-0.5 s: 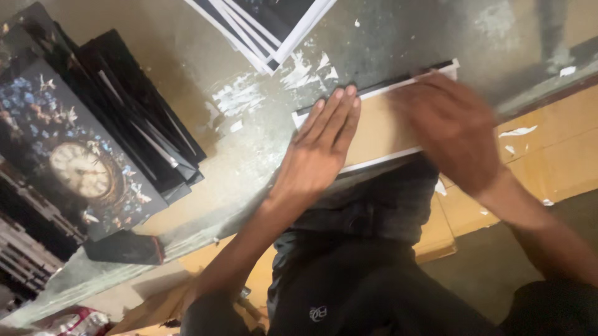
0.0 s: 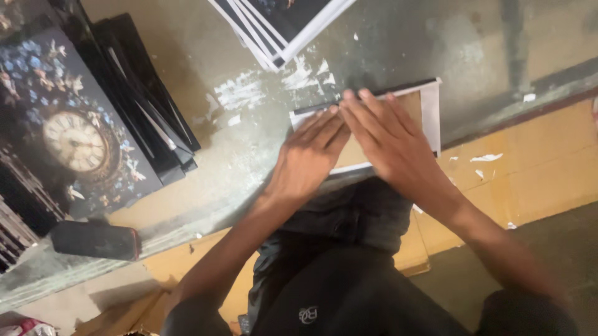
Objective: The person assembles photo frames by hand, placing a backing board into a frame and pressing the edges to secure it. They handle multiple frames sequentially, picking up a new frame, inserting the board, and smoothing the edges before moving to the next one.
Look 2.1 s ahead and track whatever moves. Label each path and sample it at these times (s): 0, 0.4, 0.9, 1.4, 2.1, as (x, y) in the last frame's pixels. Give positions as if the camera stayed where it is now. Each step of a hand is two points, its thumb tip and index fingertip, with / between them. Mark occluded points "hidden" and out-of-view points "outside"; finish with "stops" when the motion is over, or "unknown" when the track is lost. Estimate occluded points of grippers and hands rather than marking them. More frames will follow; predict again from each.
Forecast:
brown backing board with white and black paper edges: (366, 129) (357, 129) (356, 140) (387, 132) (373, 137)
left hand: (332, 140)/(347, 114) (327, 136)/(328, 111) (355, 120)/(329, 128) (344, 76)/(379, 72) (357, 91)/(363, 82)
right hand: (360, 138)/(355, 101) (402, 137)/(484, 81) (383, 160)/(474, 110) (450, 71)/(422, 84) (415, 79)/(419, 72)

